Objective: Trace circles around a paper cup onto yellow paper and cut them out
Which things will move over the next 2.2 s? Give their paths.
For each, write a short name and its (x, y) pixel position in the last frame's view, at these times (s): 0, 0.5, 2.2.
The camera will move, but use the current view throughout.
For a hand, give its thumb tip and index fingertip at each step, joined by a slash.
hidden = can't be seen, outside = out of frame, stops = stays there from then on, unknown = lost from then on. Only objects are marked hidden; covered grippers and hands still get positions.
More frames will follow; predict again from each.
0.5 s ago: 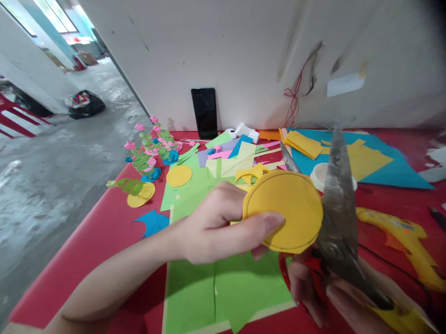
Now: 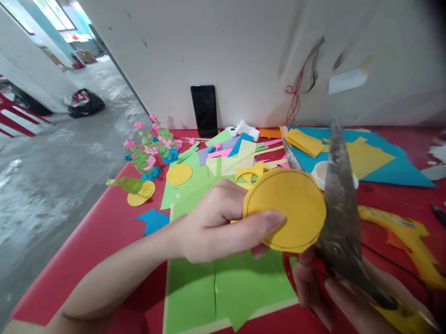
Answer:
yellow paper circle: (285, 210) (286, 209) (292, 267)
left hand: (281, 223)/(251, 260) (285, 223)/(254, 260) (292, 272)/(250, 285)

